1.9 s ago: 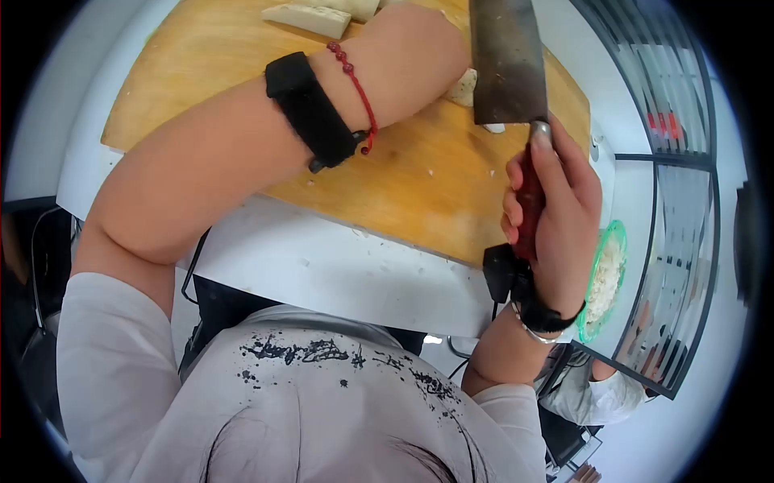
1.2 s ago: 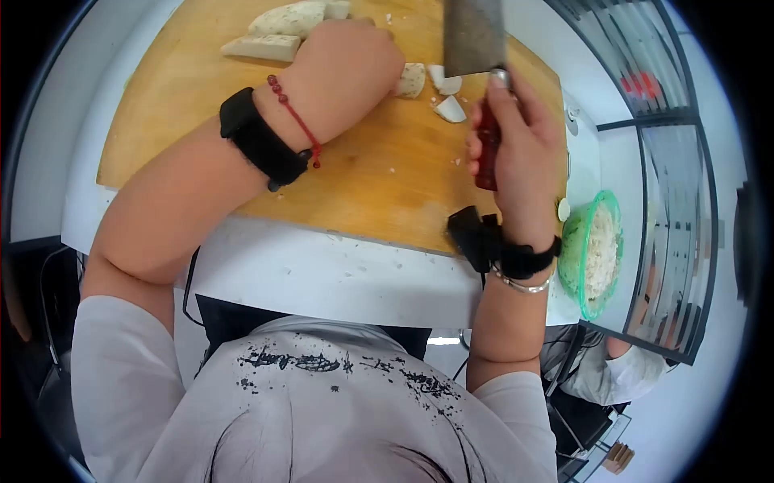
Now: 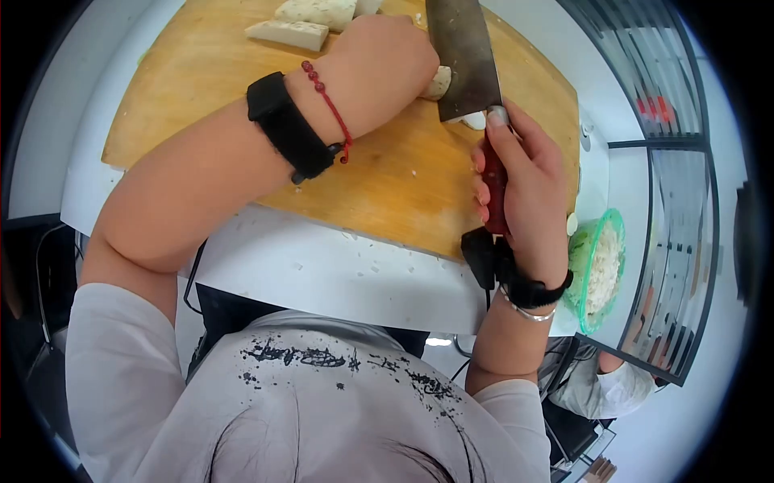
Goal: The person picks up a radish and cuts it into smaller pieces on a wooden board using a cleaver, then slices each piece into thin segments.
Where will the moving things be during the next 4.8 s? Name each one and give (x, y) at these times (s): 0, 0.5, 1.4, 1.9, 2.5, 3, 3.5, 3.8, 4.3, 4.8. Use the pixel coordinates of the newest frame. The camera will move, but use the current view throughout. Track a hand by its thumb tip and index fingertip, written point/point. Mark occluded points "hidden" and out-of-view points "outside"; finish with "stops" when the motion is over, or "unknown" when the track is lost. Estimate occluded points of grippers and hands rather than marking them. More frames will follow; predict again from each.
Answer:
cleaver with dark red handle: (468, 72) (500, 49) (477, 72) (480, 58) (491, 61) (479, 63) (461, 72) (474, 54) (478, 59) (474, 72)
right hand: (498, 119)/(490, 99) (515, 92)/(505, 72) (502, 125)/(495, 98) (499, 92)/(487, 77) (520, 106)/(508, 83) (506, 110)/(498, 83) (485, 117)/(476, 101) (496, 93)/(490, 74) (508, 107)/(499, 79) (501, 126)/(494, 97)

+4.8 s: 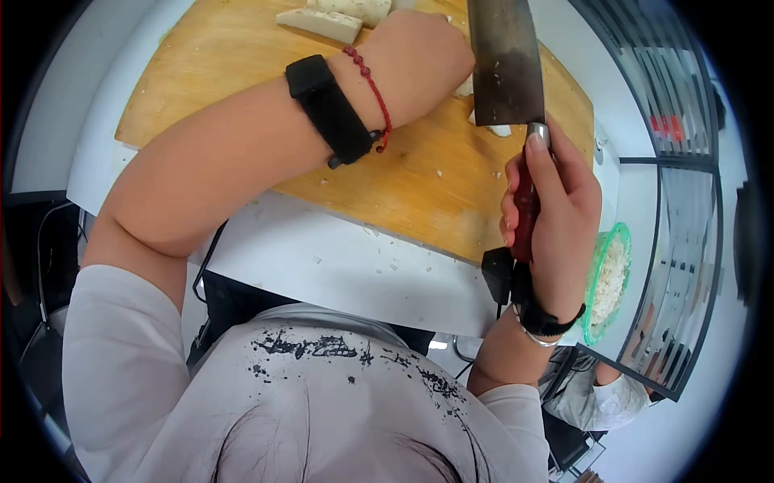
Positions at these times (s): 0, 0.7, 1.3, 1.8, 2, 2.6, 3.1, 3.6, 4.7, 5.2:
cleaver with dark red handle: (509, 82) (516, 62) (497, 71) (499, 74) (495, 78) (519, 72) (540, 76) (558, 84) (608, 106) (608, 106)
left hand: (434, 71)/(430, 69) (427, 66)/(418, 67) (429, 67)/(418, 66) (424, 69)/(421, 68) (427, 71)/(425, 71) (426, 72)/(423, 73) (427, 70)/(425, 71) (429, 70)/(425, 72) (496, 81)/(500, 60) (501, 86)/(498, 52)
right hand: (533, 137)/(525, 108) (535, 109)/(530, 83) (521, 120)/(516, 95) (529, 118)/(515, 101) (528, 126)/(516, 107) (550, 127)/(537, 102) (567, 123)/(553, 105) (583, 126)/(567, 115) (600, 129)/(586, 118) (601, 130)/(585, 121)

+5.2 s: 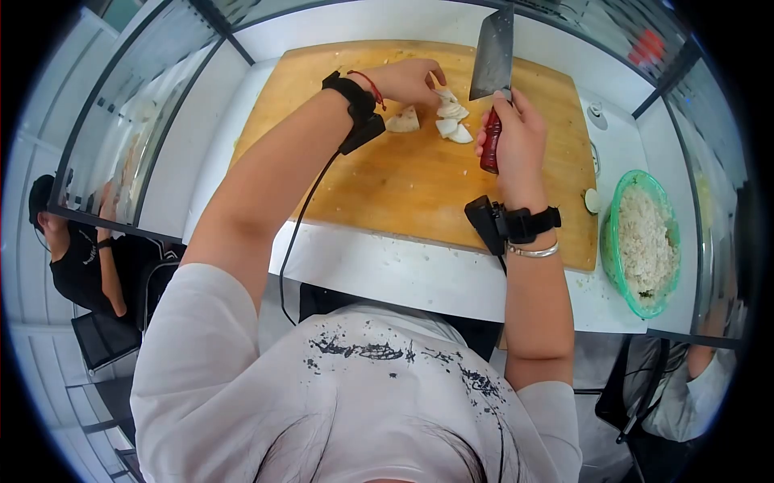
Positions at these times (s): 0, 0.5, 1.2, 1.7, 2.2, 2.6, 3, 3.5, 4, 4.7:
cleaver with dark red handle: (493, 70) (492, 72) (479, 66) (492, 69) (521, 100) (484, 155) (467, 160) stops
small white radish slice: (441, 93) (435, 92) (417, 153) (397, 155) (363, 147) (356, 151) stops
left hand: (441, 109)/(439, 84) (424, 92)/(436, 73) (413, 155)/(430, 149) (409, 157)/(409, 147) (385, 156)/(382, 146) (380, 160)/(375, 147) (383, 160)/(388, 140) stops
right hand: (497, 91)/(489, 94) (492, 94)/(490, 84) (493, 90)/(489, 83) (518, 120)/(517, 123) (582, 190)/(578, 163) (568, 224)/(559, 194) (551, 218)/(543, 195) stops

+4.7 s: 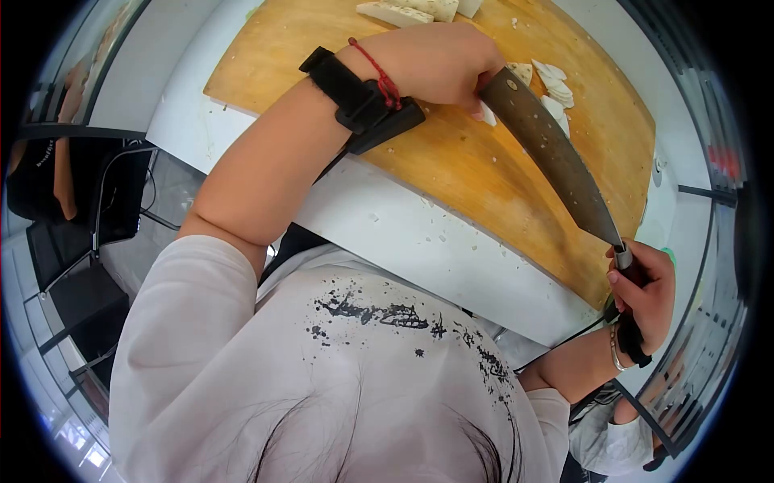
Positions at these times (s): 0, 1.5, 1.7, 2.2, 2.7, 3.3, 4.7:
cleaver with dark red handle: (560, 158) (556, 158) (560, 159) (558, 158) (548, 161) (603, 152) (651, 153)
left hand: (481, 109)/(487, 91) (475, 104)/(486, 82) (501, 94)/(500, 80) (490, 84)/(490, 70) (481, 89)/(484, 77) (523, 59)/(516, 41) (555, 87)/(551, 64)
right hand: (610, 278)/(612, 250) (611, 276)/(613, 252) (612, 277)/(613, 251) (611, 273)/(610, 249) (605, 266)/(605, 240) (626, 267)/(621, 243) (646, 187)/(633, 204)

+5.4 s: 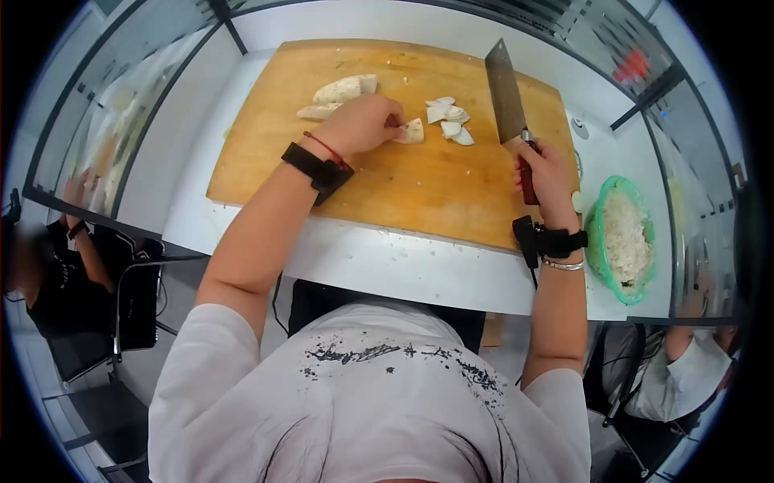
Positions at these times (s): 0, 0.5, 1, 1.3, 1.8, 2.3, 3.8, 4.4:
cleaver with dark red handle: (508, 106) (501, 109) (426, 108) (415, 118) (421, 130) (422, 134) (418, 136) (407, 129)
speckled white radish wedge: (409, 132) (366, 137) (350, 131) (347, 134) (345, 137) (339, 140) (336, 144) (332, 146)
left hand: (398, 132)/(395, 125) (385, 141)/(393, 131) (381, 139)/(383, 139) (379, 139)/(382, 139) (379, 140)/(381, 140) (382, 140)/(379, 139) (379, 135)/(377, 132) (374, 135)/(372, 135)
right hand: (519, 139)/(520, 155) (516, 145)/(516, 154) (450, 160)/(454, 161) (440, 169)/(444, 171) (447, 189)/(448, 187) (451, 187)/(449, 190) (444, 189)/(443, 192) (431, 158)/(432, 174)

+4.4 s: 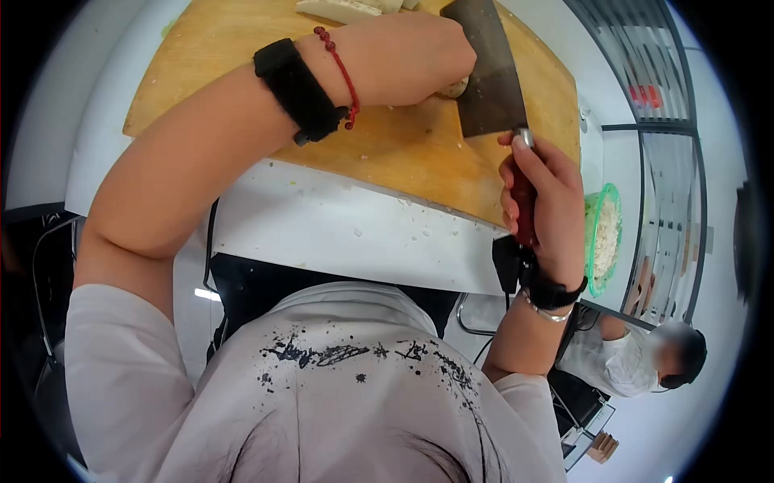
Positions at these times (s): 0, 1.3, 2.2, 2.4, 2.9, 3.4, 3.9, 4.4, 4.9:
cleaver with dark red handle: (490, 85) (504, 74) (502, 45) (508, 59) (509, 73) (509, 101) (512, 113) (532, 115) (512, 115)
right hand: (518, 137)/(503, 152) (528, 149)/(512, 148) (517, 83)/(511, 117) (530, 111)/(521, 146) (529, 130)/(516, 149) (545, 177)/(530, 172) (557, 187)/(542, 184) (568, 186)/(554, 182) (561, 188)/(544, 183)

